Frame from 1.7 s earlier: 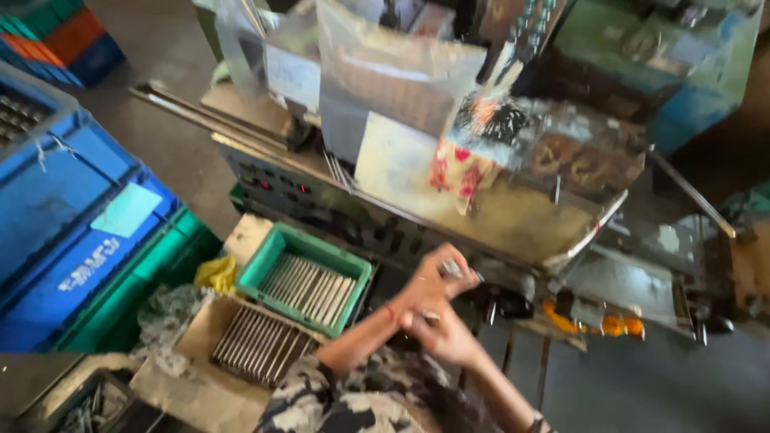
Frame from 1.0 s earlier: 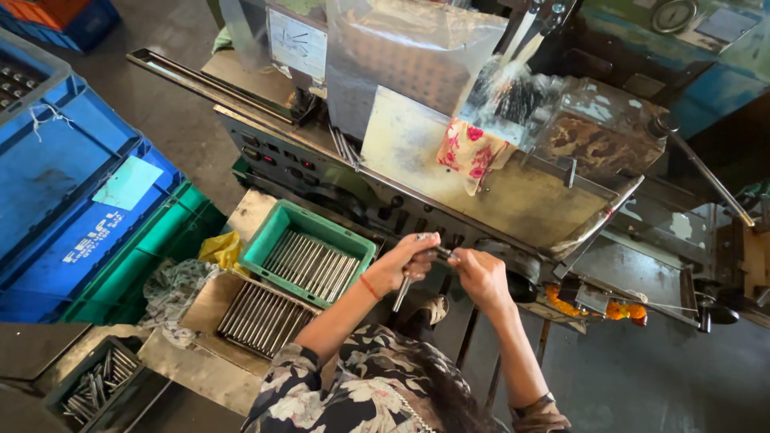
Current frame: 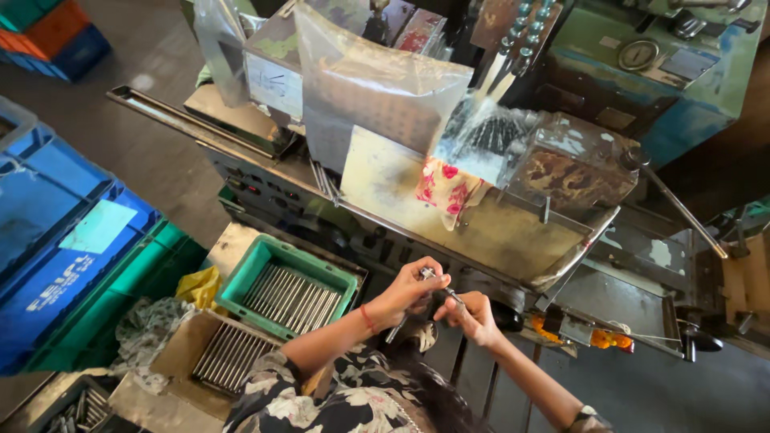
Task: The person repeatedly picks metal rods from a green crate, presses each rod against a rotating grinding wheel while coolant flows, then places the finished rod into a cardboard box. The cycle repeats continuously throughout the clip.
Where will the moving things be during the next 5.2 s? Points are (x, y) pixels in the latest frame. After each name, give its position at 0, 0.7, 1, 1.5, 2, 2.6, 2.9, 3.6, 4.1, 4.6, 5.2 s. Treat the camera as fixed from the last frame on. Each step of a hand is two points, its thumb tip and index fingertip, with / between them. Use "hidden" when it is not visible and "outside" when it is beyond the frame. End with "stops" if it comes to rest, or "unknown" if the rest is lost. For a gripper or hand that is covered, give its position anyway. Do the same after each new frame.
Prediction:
steel rod: (399, 322) (493, 185) (489, 140) (480, 137) (495, 118) (479, 117) (475, 112) (485, 107) (486, 100) stops
steel rod: hidden hidden hidden (477, 114) (489, 105) (485, 113) (481, 109) (486, 116) (466, 134) (308, 239) (318, 255)
small metal driving dog clamp: (430, 277) (510, 152) (500, 136) (487, 112) (475, 93) (459, 99) (450, 100) (456, 97) (475, 80) hidden hidden
small metal driving dog clamp: hidden hidden (459, 98) (458, 101) (471, 92) (466, 97) (462, 97) (465, 95) (470, 120) (302, 245) (304, 231)
long steel tailstock lever: (686, 213) (686, 213) (669, 210) (665, 216) (674, 202) (675, 207) (676, 203) (686, 206) stops
left hand: (445, 279)/(437, 278) (533, 143)/(523, 145) (496, 102)/(489, 100) (483, 105)/(473, 100) (502, 99)/(484, 92) (487, 99)/(465, 93) (481, 96)/(458, 93) (481, 84)/(465, 86) (485, 131)/(476, 143) (318, 238)/(319, 246) (292, 226)/(308, 241)
right hand: (451, 301)/(442, 318) (615, 197)/(609, 194) (700, 217)/(709, 239) (704, 233)/(697, 258) (725, 223)/(712, 243) (727, 235)/(709, 254) (721, 228)/(711, 249) (729, 280)/(681, 290) (589, 322)/(558, 319) (574, 328)/(564, 333) (565, 221)/(575, 225)

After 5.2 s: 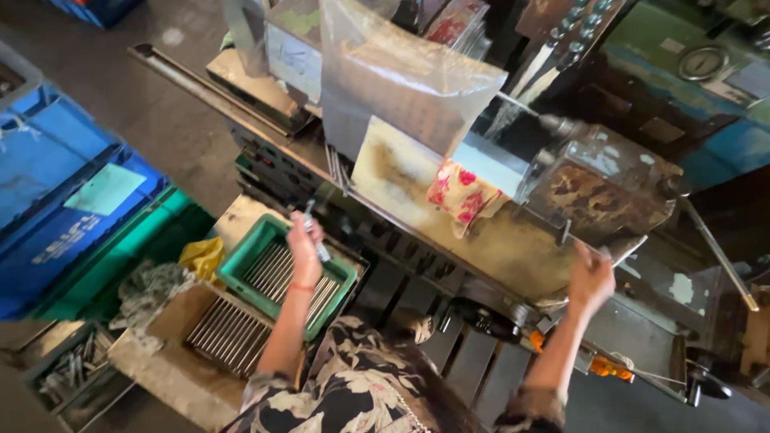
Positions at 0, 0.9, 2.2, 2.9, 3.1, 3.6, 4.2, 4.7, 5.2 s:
steel rod: (319, 247) (354, 274) (373, 284) (332, 245) (346, 274) (347, 283) (332, 292) (303, 276) (322, 300)
small metal driving dog clamp: (308, 220) (341, 266) (346, 279) (298, 250) (320, 256) (346, 261) (336, 284) (306, 271) (366, 273)
small flat metal gauge: hidden (374, 273) (396, 284) (491, 258) (576, 223) hidden hidden hidden hidden
left hand: (297, 214)/(311, 231) (341, 250)/(332, 245) (343, 255)/(339, 255) (298, 229)/(301, 236) (331, 242)/(333, 249) (366, 252)/(354, 271) (360, 274)/(341, 290) (323, 253)/(323, 268) (343, 290)/(337, 291)
right hand: (581, 245)/(591, 251) (369, 273)/(373, 275) (393, 287)/(397, 296) (504, 260)/(498, 266) (569, 214)/(576, 224) (392, 279)/(388, 277) (375, 273)/(363, 275) (329, 272)/(332, 265) (393, 286)/(394, 280)

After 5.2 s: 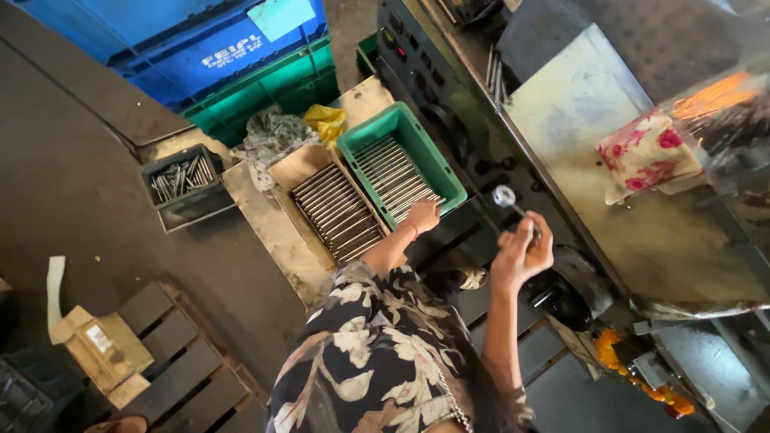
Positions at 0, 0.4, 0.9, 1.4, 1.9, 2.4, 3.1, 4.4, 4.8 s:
steel rod: hidden hidden (363, 252) (374, 227) (474, 248) (513, 235) (537, 238) (727, 157) (702, 122)
small metal driving dog clamp: (504, 196) (510, 244) (499, 262) (488, 243) (512, 218) (517, 233) (538, 237) (762, 133) (749, 110)
left hand: (446, 206)/(437, 205) (364, 214)/(364, 215) (377, 266)/(365, 265) (391, 229)/(382, 231) (507, 225)/(518, 214) (527, 250)/(528, 231) (558, 258)/(551, 249) outside (753, 79)/(746, 66)
right hand: (529, 219)/(529, 215) (527, 264)/(531, 261) (515, 282)/(519, 277) (502, 262)/(507, 257) (529, 245)/(531, 237) (548, 252)/(523, 259) (544, 270)/(552, 261) outside outside

